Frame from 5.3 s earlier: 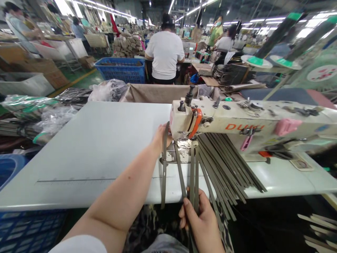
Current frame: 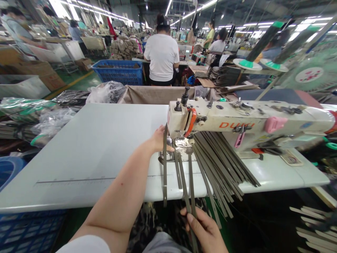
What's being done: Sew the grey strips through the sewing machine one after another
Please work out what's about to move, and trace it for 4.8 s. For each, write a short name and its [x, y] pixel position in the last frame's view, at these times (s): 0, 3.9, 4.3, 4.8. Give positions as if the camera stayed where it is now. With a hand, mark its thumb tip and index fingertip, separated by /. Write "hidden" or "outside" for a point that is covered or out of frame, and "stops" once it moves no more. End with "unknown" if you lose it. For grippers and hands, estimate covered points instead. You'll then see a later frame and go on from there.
grey strip: [185, 190] [178, 173] [177, 163] hidden
grey strip: [192, 191] [191, 187] [186, 189] [184, 183]
right hand: [187, 210]/[181, 214] [188, 196]/[183, 195] [188, 198]/[182, 196] [190, 197]/[187, 186]

